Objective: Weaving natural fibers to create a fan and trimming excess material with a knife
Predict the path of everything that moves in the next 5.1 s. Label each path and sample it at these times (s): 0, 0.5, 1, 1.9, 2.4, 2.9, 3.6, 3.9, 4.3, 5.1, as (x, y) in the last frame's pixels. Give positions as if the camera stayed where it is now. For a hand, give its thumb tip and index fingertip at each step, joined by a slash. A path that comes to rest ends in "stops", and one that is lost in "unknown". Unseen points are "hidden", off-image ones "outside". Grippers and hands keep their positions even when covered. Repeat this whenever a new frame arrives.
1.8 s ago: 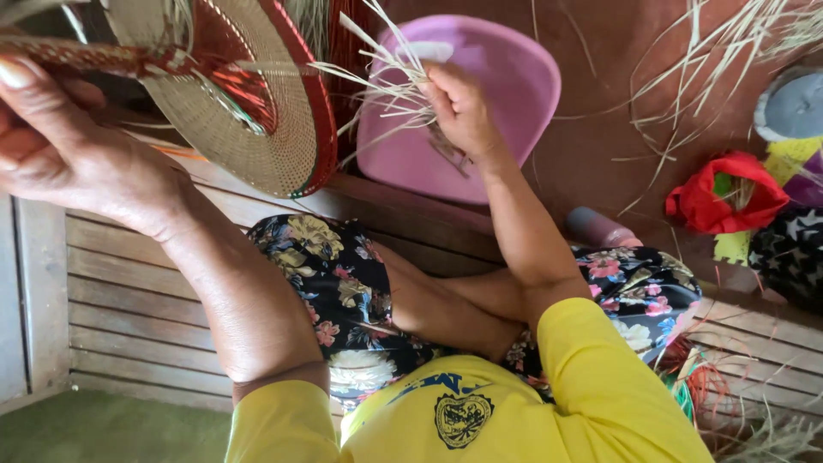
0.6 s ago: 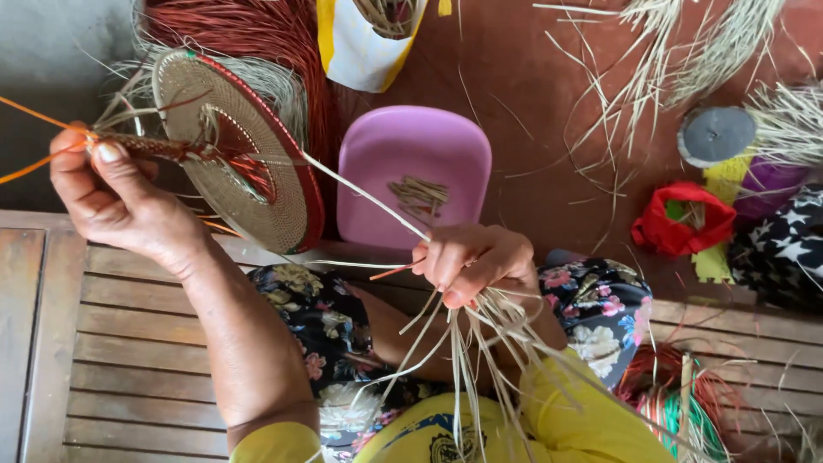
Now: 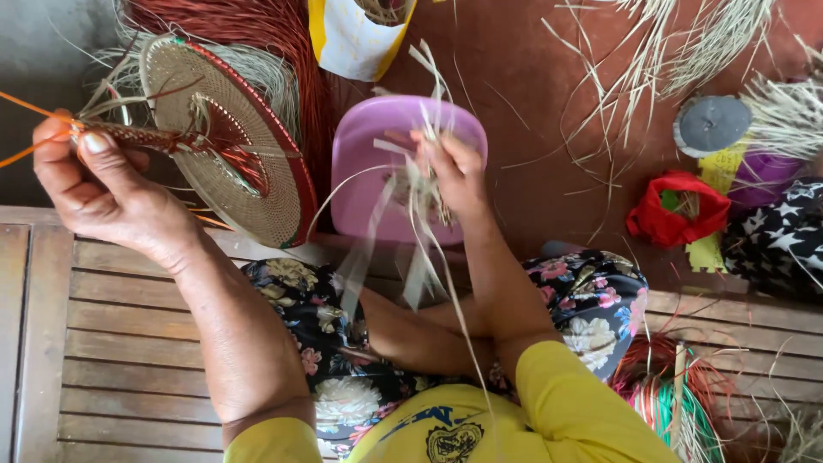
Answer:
round woven fan with red trim: (225, 144) (202, 153) (480, 377) (558, 343) (532, 338) (550, 337) (558, 361) (544, 365) (567, 386) (593, 390)
bunch of pale fiber strips: (422, 180) (667, 14) (667, 14) hidden hidden hidden hidden hidden hidden hidden
single pale fiber strip: (457, 302) (457, 382) outside (672, 424) (701, 315) (701, 331) outside (475, 372) (479, 370) outside
left hand: (86, 138)/(92, 143) (96, 203)/(77, 172) (366, 363)/(353, 327) (506, 343)/(513, 318) (490, 329)/(497, 304) (502, 339)/(511, 316) (539, 350)/(545, 334) (536, 355)/(539, 321) (546, 365)/(560, 322) (574, 377)/(580, 358)
right hand: (427, 152)/(415, 140) (466, 261)/(460, 214) outside (693, 404)/(642, 373) (695, 360)/(695, 340) (716, 309)/(706, 307) (694, 412)/(699, 405) (600, 385)/(578, 364) (602, 374)/(598, 368) (625, 389)/(619, 380)

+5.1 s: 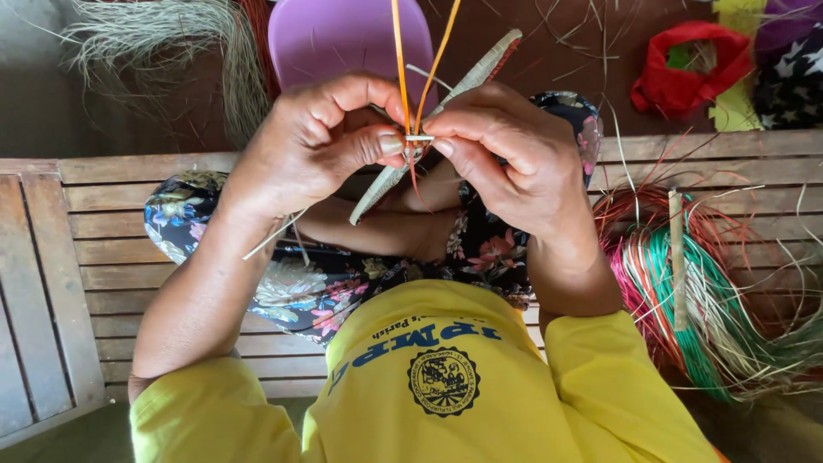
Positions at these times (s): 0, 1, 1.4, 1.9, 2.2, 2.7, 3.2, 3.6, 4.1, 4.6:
round woven fan with red trim: (418, 148) (385, 145) (378, 152) (387, 147) (389, 146) (387, 158) (392, 173) (404, 148) (410, 112) (422, 101)
single pale fiber strip: (285, 226) (255, 203) (258, 202) (269, 216) (281, 228) (280, 227) hidden hidden hidden hidden
left hand: (401, 142)/(408, 123) (384, 105)/(385, 96) (376, 94)/(387, 88) (380, 98)/(393, 91) (389, 112)/(387, 98) (373, 109)/(374, 103) (387, 130)/(391, 119) (386, 130)/(386, 125) (360, 115)/(360, 110) (350, 122)/(346, 116)
right hand: (439, 131)/(431, 123) (384, 147)/(376, 122) (376, 138)/(367, 109) (381, 107)/(379, 92) (381, 90)/(386, 73) (381, 137)/(376, 120) (400, 213)/(383, 117) (401, 83)/(415, 87) (354, 158)/(355, 142) (400, 164)/(389, 143)

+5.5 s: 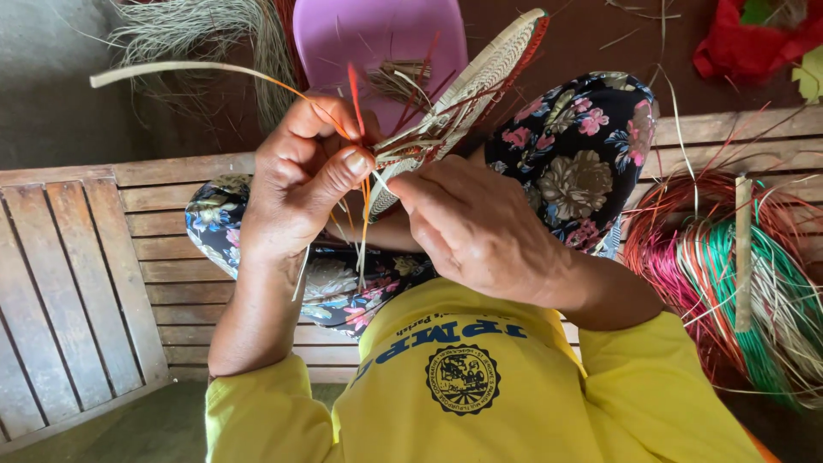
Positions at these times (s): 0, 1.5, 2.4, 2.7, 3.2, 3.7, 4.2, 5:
round woven fan with red trim: (450, 109) (479, 110) (419, 167) (426, 158) (399, 189) (399, 187) (413, 170) (420, 176)
left hand: (367, 154)/(356, 137) (361, 173)/(339, 147) (368, 164)/(365, 156) (358, 162)/(362, 154) (368, 168)/(361, 156) (375, 170)/(372, 161) (384, 175)/(384, 165) (394, 154)/(408, 135)
right hand: (411, 202)/(395, 179) (402, 180)/(404, 174) (384, 157)/(385, 153) (385, 186)/(382, 152) (359, 170)/(350, 149) (372, 162)/(377, 135) (376, 160)/(390, 149) (405, 180)/(379, 175)

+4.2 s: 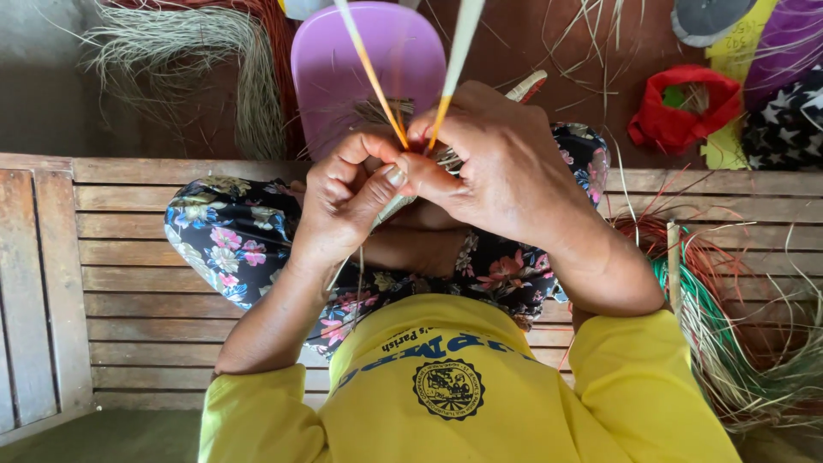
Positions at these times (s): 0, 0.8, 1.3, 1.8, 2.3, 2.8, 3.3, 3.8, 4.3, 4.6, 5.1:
round woven fan with red trim: (431, 167) (437, 172) (468, 139) (443, 175) (442, 170) (459, 164) (463, 152) (440, 190) (522, 112) (430, 176) (517, 108)
left hand: (402, 171)/(400, 163) (408, 156)/(421, 142) (403, 159)/(404, 151) (403, 176)/(406, 165) (397, 171)/(394, 166) (406, 177)/(394, 168) (394, 176)/(387, 168) (402, 185)/(405, 156) (382, 185)/(392, 174) (383, 181)/(386, 180) (379, 177)/(386, 177)
right hand: (403, 152)/(418, 144) (436, 167)/(415, 160) (420, 195)/(403, 192) (422, 142)/(431, 141) (425, 176)/(432, 148) (425, 184)/(420, 197) (487, 182)/(485, 171) (417, 176)/(384, 175) (414, 180)/(379, 201) (422, 180)/(422, 163) (430, 185)/(400, 158)

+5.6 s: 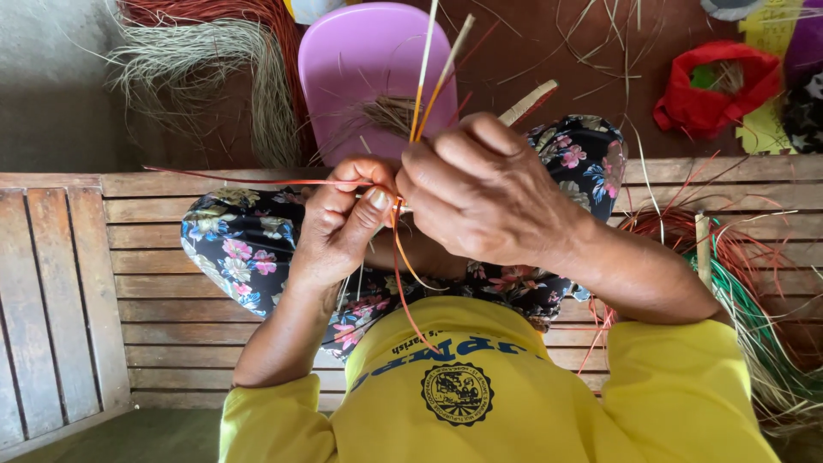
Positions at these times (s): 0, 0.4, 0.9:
round woven fan with red trim: (517, 112) (432, 175) (417, 193)
right hand: (408, 186)/(407, 170) (474, 134)/(469, 143) (417, 170)/(418, 150)

